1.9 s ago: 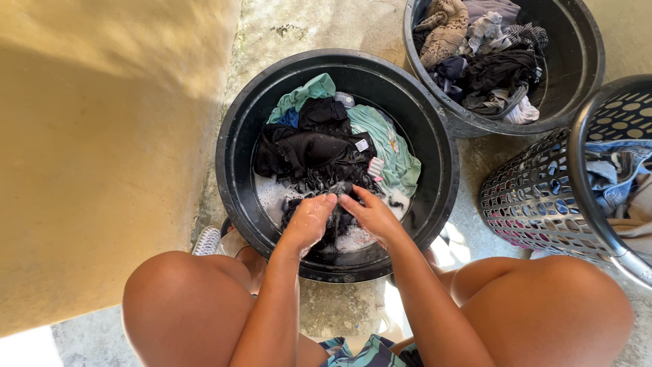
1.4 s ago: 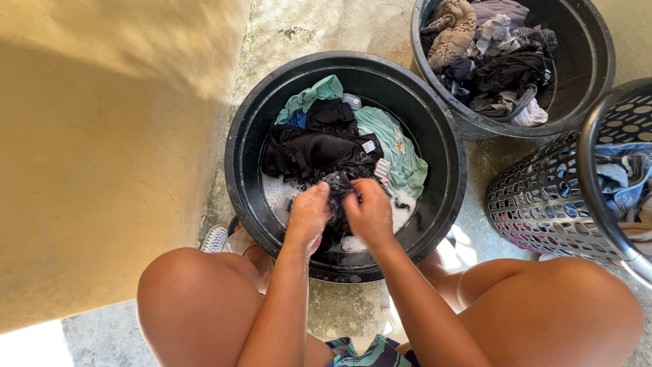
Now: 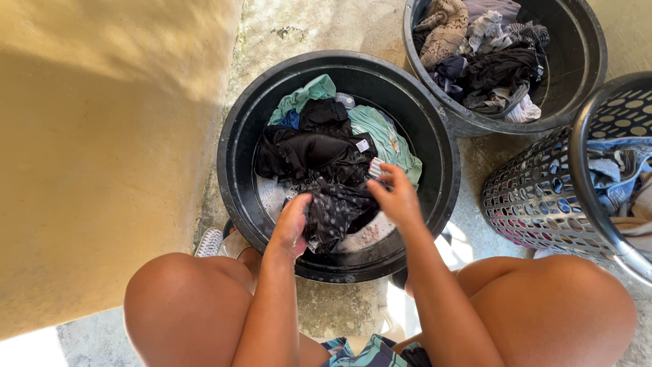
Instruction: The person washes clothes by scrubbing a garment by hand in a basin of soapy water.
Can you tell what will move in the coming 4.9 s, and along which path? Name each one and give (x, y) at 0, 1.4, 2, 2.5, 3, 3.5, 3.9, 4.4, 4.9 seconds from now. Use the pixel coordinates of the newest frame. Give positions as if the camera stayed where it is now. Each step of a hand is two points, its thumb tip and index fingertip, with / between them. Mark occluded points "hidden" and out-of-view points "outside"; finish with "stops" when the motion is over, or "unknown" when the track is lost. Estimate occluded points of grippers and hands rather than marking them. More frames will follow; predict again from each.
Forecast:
black garment with small white pattern: (332, 213) (327, 213) (338, 225) (333, 230) (370, 197) (342, 208) (328, 220) (339, 213) (316, 198)
left hand: (310, 196)/(321, 196) (315, 183)/(307, 170) (322, 204)/(335, 211) (326, 202)/(338, 205) (350, 228)/(311, 192) (329, 191)/(339, 183) (297, 205)/(302, 211) (318, 189)/(327, 191) (300, 183)/(308, 177)
right hand: (370, 185)/(382, 168) (349, 242)/(343, 208) (325, 205)/(332, 212) (316, 219)/(328, 225) (397, 152)/(376, 162) (353, 231)/(342, 206) (339, 217)/(338, 209) (367, 197)/(376, 192) (335, 245)/(348, 201)

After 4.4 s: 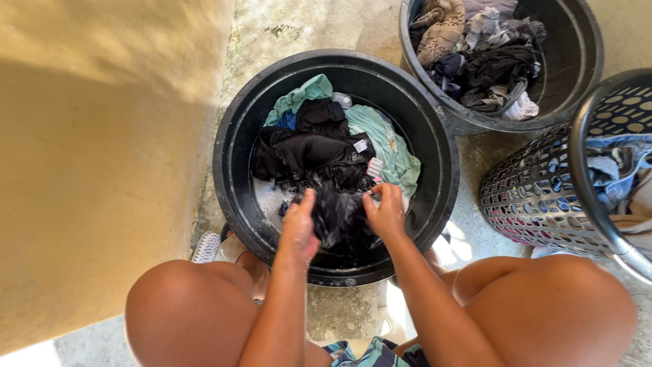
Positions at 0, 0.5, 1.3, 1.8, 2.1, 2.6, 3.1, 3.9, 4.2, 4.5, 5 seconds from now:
black garment with small white pattern: (337, 214) (313, 199) (322, 215) (309, 209) (310, 197) (331, 229) (316, 216) (325, 216) (326, 228) (344, 216) (319, 221)
left hand: (315, 190)/(324, 192) (297, 185)/(305, 179) (306, 196)/(315, 201) (308, 186)/(304, 183) (300, 184)/(293, 158) (316, 197)/(328, 206) (299, 202)/(284, 186) (308, 198)/(322, 201) (317, 202)/(332, 203) (352, 215)/(341, 212) (274, 187)/(285, 200)
right hand: (364, 197)/(373, 192) (334, 246)/(345, 201) (323, 199)/(330, 202) (345, 235)/(343, 209) (338, 232)/(336, 232) (316, 209)/(325, 223) (370, 249)/(366, 230) (342, 204)/(340, 190) (306, 226)/(313, 225) (357, 221)/(360, 203) (359, 218)/(349, 203)

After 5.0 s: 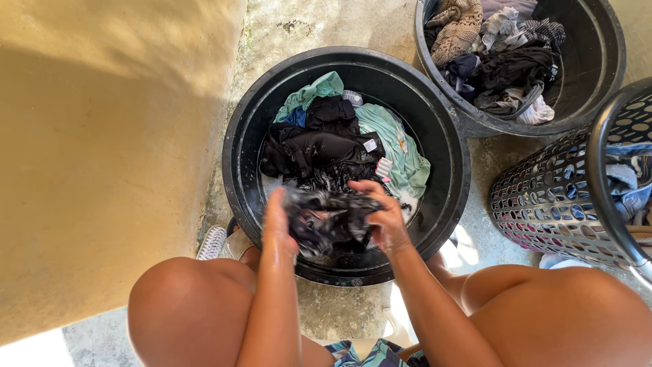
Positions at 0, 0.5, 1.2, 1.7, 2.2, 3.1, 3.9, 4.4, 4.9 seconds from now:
black garment with small white pattern: (328, 219) (349, 218) (347, 208) (329, 211) (345, 224) (343, 211) (333, 213) (338, 208) (345, 200)
left hand: (283, 183)/(294, 196) (346, 196)/(348, 197) (287, 183)/(291, 187) (300, 177)/(296, 167) (332, 207)/(338, 206) (319, 199)/(305, 208) (319, 202)/(329, 206) (291, 181)/(290, 183) (346, 194)/(348, 183)
right hand: (369, 218)/(359, 203) (367, 196)/(374, 189) (422, 198)/(430, 189) (365, 224)/(365, 220) (336, 205)/(343, 210) (378, 186)/(391, 177) (306, 247)/(319, 239) (361, 190)/(357, 203) (352, 236)/(349, 180)

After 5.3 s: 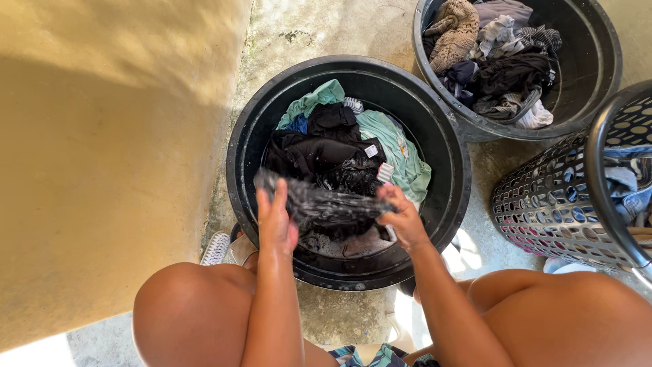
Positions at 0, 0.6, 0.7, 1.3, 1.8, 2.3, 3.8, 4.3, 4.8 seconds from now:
black garment with small white pattern: (326, 207) (348, 217) (341, 205) (350, 205) (343, 224) (327, 206) (355, 210) (327, 205) (339, 215)
left hand: (281, 183)/(271, 173) (349, 209)/(328, 204) (344, 223)/(312, 195) (303, 185)/(312, 181) (329, 199)/(347, 207) (309, 177)/(298, 162) (343, 248)/(319, 224) (297, 181)/(289, 179) (339, 212)/(348, 208)
right hand: (371, 211)/(368, 201) (372, 190)/(380, 200) (378, 192)/(389, 196) (402, 206)/(391, 189) (329, 215)/(337, 218) (358, 244)/(364, 209) (387, 161)/(393, 163) (360, 228)/(356, 228) (312, 220)/(326, 228)

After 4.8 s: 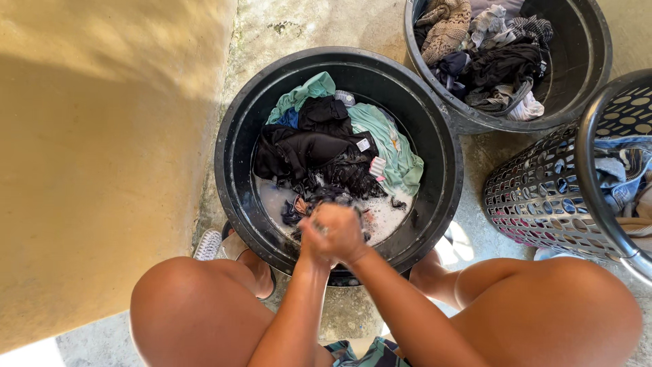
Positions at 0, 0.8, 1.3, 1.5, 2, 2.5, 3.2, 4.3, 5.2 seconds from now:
black garment with small white pattern: (331, 216) (326, 215) (330, 217) (323, 235) (344, 215) (340, 228) (315, 208) (345, 222) (346, 219)
left hand: (331, 213)/(339, 209) (298, 198)/(311, 203) (308, 196)/(321, 198) (319, 203)/(332, 209) (350, 212)/(350, 205) (314, 204)/(325, 212) (249, 178)/(269, 190) (340, 206)/(345, 215) (323, 197)/(335, 206)
right hand: (304, 221)/(318, 230) (324, 236)/(327, 218) (356, 215)/(351, 205) (310, 237)/(319, 237) (343, 237)/(344, 215) (303, 245)/(308, 240) (348, 227)/(342, 212) (353, 192)/(354, 201) (310, 231)/(322, 224)

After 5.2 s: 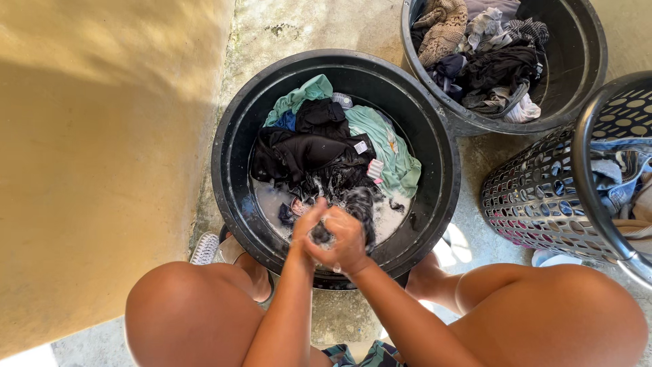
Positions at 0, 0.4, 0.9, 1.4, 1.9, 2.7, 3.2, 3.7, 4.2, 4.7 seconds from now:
black garment with small white pattern: (344, 220) (349, 226) (338, 224) (319, 225) (339, 212) (340, 217) (327, 211) (344, 220) (339, 217) (350, 228)
left hand: (320, 198)/(333, 208) (337, 239)/(324, 221) (342, 229)/(341, 222) (298, 196)/(311, 201) (319, 190)/(316, 188) (317, 204)/(327, 201) (310, 195)/(310, 191) (326, 210)/(339, 216) (335, 205)/(343, 205) (318, 205)/(332, 208)
right hand: (308, 233)/(319, 226) (364, 188)/(360, 202) (346, 243)/(335, 210) (307, 243)/(321, 227) (365, 193)/(375, 191) (301, 225)/(303, 225) (361, 224)/(349, 206) (307, 220)/(317, 232) (348, 229)/(348, 194) (302, 235)/(312, 236)

